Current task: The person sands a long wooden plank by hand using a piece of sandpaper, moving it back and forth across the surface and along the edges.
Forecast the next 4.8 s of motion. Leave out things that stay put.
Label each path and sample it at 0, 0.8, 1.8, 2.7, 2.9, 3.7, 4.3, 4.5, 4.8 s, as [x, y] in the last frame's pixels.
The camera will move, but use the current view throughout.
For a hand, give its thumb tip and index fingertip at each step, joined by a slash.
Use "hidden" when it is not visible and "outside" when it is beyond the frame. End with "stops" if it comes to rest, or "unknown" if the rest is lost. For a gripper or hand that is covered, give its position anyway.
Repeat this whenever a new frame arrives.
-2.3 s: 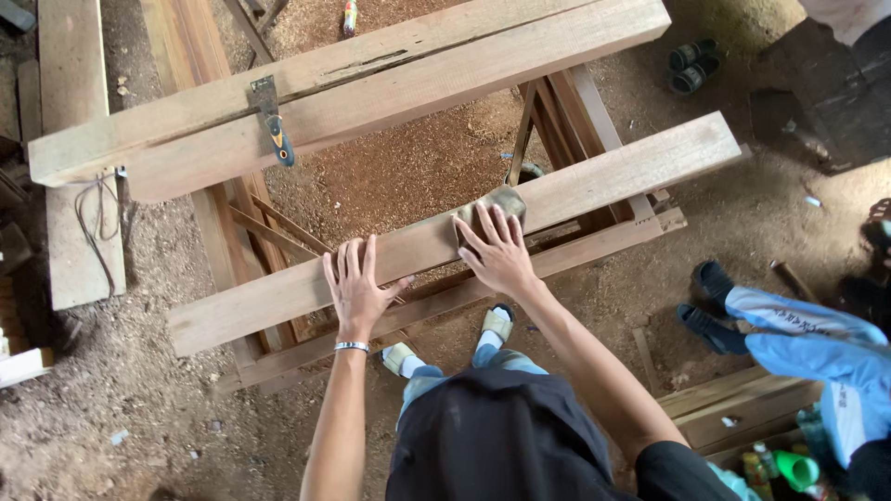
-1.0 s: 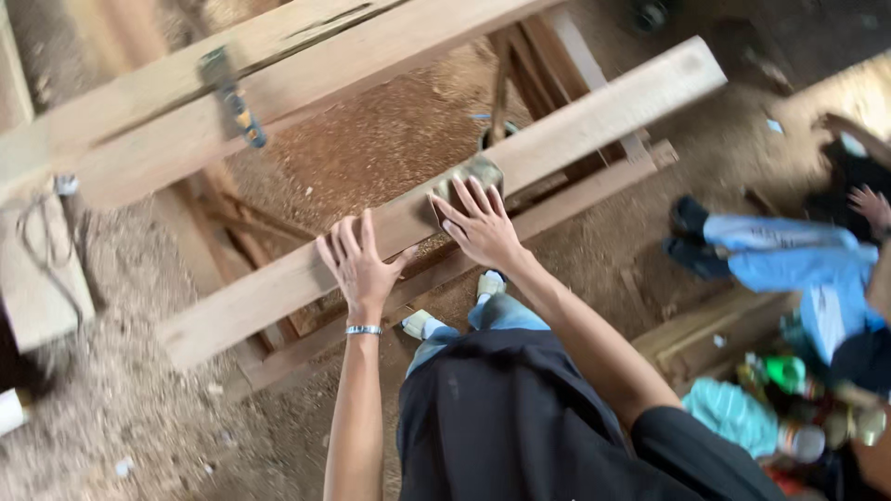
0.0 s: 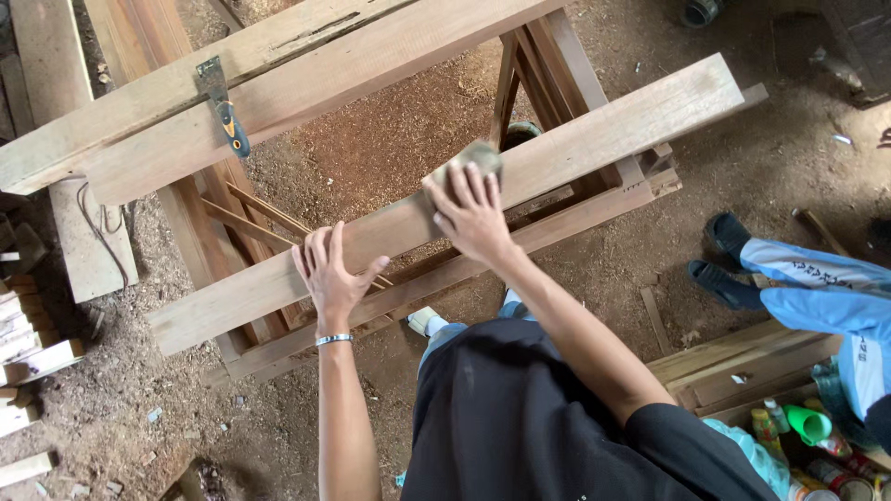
folded piece of sandpaper: [464, 178] [508, 172] [396, 226] [402, 237] [406, 239] [373, 238] [341, 254] [384, 227] [385, 247]
left hand: [382, 255]/[337, 220] [337, 237]/[337, 227] [335, 239]/[324, 222] [444, 251]/[417, 219] [450, 254]/[424, 217] [443, 250]/[395, 214] [406, 243]/[349, 224] [450, 220]/[400, 197] [433, 254]/[406, 224]
right hand: [438, 215]/[428, 181] [490, 214]/[478, 181] [396, 272]/[368, 252] [451, 199]/[441, 181] [434, 202]/[430, 176] [430, 182]/[422, 167] [437, 179]/[429, 167] stops

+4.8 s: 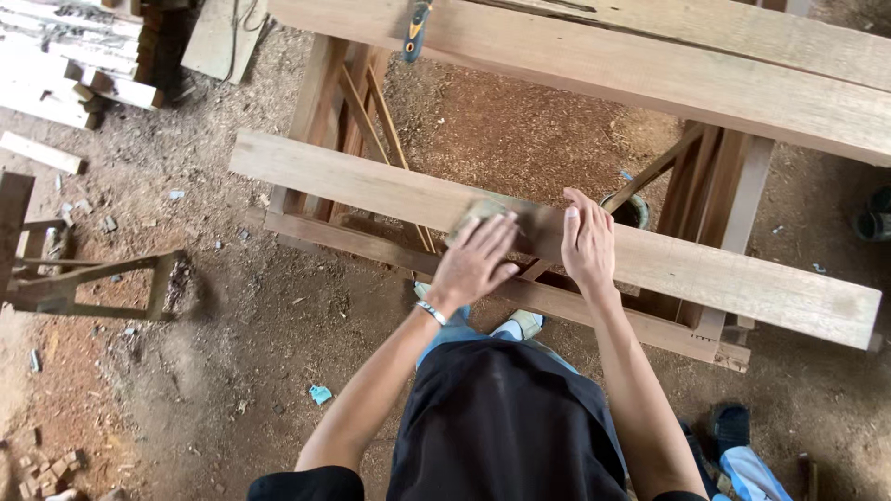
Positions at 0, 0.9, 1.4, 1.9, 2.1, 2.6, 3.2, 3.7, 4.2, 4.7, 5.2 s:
folded piece of sandpaper: [482, 225] [375, 239] [364, 201] [333, 181] [327, 191] [323, 184] [306, 171] [269, 183] [302, 197] [349, 196] [430, 202]
left hand: [516, 261]/[511, 220] [419, 257]/[401, 223] [391, 231]/[388, 195] [361, 202]/[350, 171] [355, 219]/[353, 184] [363, 200]/[344, 165] [346, 180]/[325, 151] [310, 190]/[293, 161] [334, 213]/[325, 183] [379, 221]/[372, 182] [469, 239]/[465, 200]
right hand: [574, 206]/[570, 188] [578, 247]/[583, 228] [517, 200]/[529, 208] [516, 187]/[521, 187] [525, 191]/[530, 191] [535, 197]/[539, 196] [522, 200]/[525, 200] [510, 205]/[515, 202] [507, 206]/[512, 204] [507, 213]/[510, 207] [625, 272]/[635, 265]

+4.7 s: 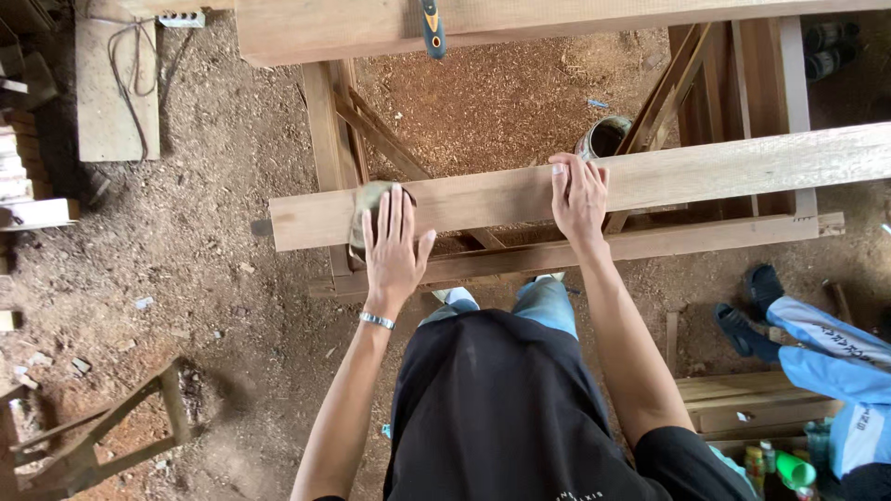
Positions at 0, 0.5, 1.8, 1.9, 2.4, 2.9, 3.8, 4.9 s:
folded piece of sandpaper: [380, 216] [466, 187] [537, 178] [567, 178] [532, 173] [525, 173] [535, 181] [530, 198]
left hand: [423, 228]/[397, 191] [523, 207]/[498, 172] [590, 180]/[554, 153] [617, 189]/[584, 156] [585, 181]/[556, 151] [569, 188]/[545, 156] [586, 190]/[556, 155] [578, 212]/[557, 177]
right hand: [558, 165]/[554, 160] [671, 178]/[678, 168] [663, 160]/[683, 132] [651, 162]/[673, 130] [602, 181]/[622, 138] [613, 175]/[623, 136] [618, 172]/[624, 136] unknown

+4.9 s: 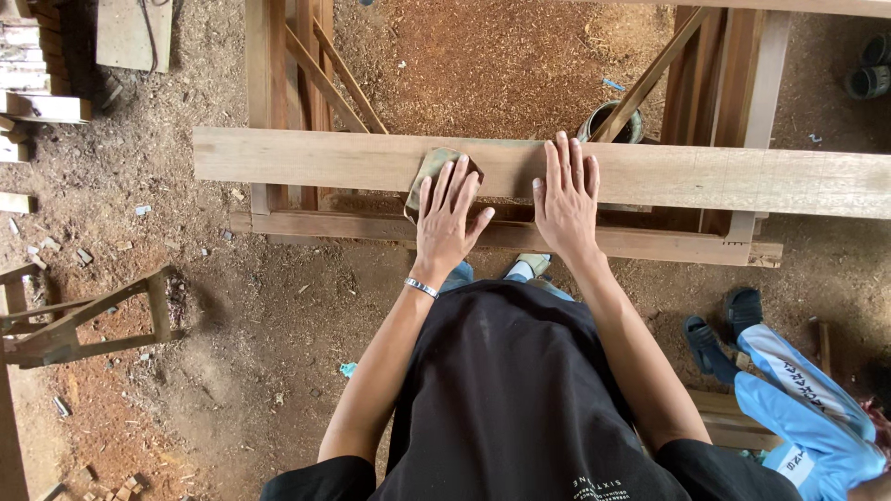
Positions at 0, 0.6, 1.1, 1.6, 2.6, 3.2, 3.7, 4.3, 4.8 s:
folded piece of sandpaper: [441, 186] [446, 185] [435, 178] [474, 190] [405, 188] [408, 189] [448, 192] [437, 197] [353, 192]
left hand: [490, 211]/[473, 169] [496, 203]/[484, 162] [460, 201]/[482, 166] [484, 214]/[513, 183] [424, 211]/[444, 175] [413, 217]/[448, 180] [457, 220]/[485, 181] [459, 222]/[476, 182] [381, 212]/[383, 163]

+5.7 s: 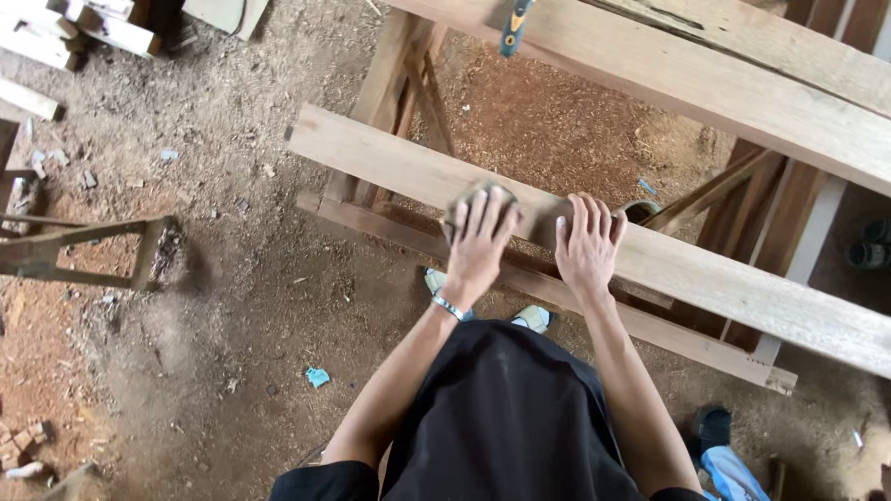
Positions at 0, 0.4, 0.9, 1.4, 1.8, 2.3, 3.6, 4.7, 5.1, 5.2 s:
folded piece of sandpaper: [480, 214] [441, 197] [442, 211] [456, 205] [399, 174] [405, 189] [395, 204] [343, 161] [344, 182] [334, 168]
left hand: [486, 239]/[512, 205] [443, 227]/[479, 192] [434, 235]/[476, 207] [451, 233]/[485, 204] [406, 205]/[436, 165] [408, 219]/[439, 180] [387, 231]/[420, 200] [355, 199]/[370, 144] [349, 213]/[370, 167] [350, 204]/[360, 152]
right hand: [560, 220]/[575, 196] [563, 221]/[577, 196] [557, 222]/[574, 197] [561, 222]/[574, 200] [565, 218]/[578, 199] [577, 221]/[586, 202] [449, 210]/[459, 186] [438, 222]/[457, 187] stops

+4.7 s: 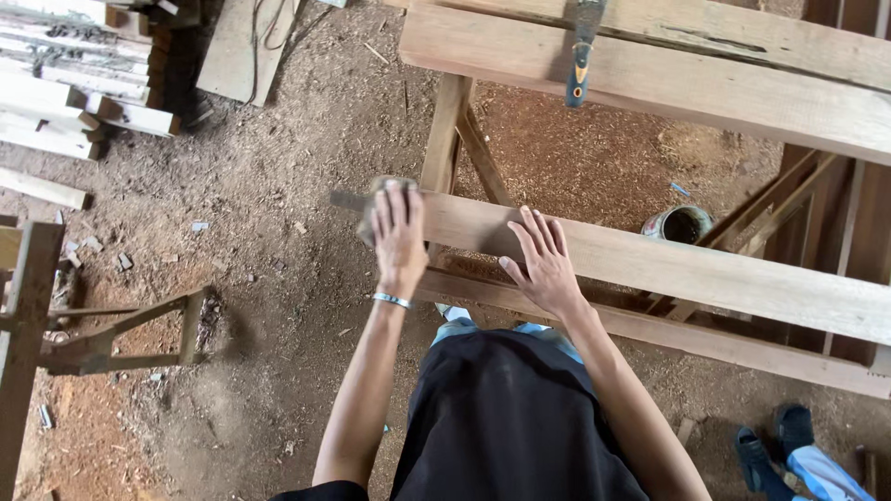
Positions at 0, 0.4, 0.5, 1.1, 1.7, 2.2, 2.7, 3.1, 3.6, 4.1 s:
folded piece of sandpaper: [391, 209] [396, 230] [385, 217] [432, 234] [446, 239] [438, 214] [443, 227] [456, 241] [445, 243] [470, 233]
left hand: [406, 244]/[418, 189] [402, 260]/[422, 212] [402, 250]/[410, 198] [444, 268]/[455, 224] [419, 264]/[436, 236] [377, 214]/[364, 191] [362, 211]/[361, 196] [354, 208]/[340, 184] [410, 213]/[409, 186] [407, 205]/[410, 187]
right hand: [502, 260]/[515, 222] [504, 260]/[513, 221] [505, 260]/[514, 222] [465, 256]/[462, 226] [424, 280]/[440, 245] [397, 256]/[426, 207] [420, 248]/[426, 217] [432, 257]/[455, 234] [433, 267]/[459, 231] [448, 245]/[470, 229]

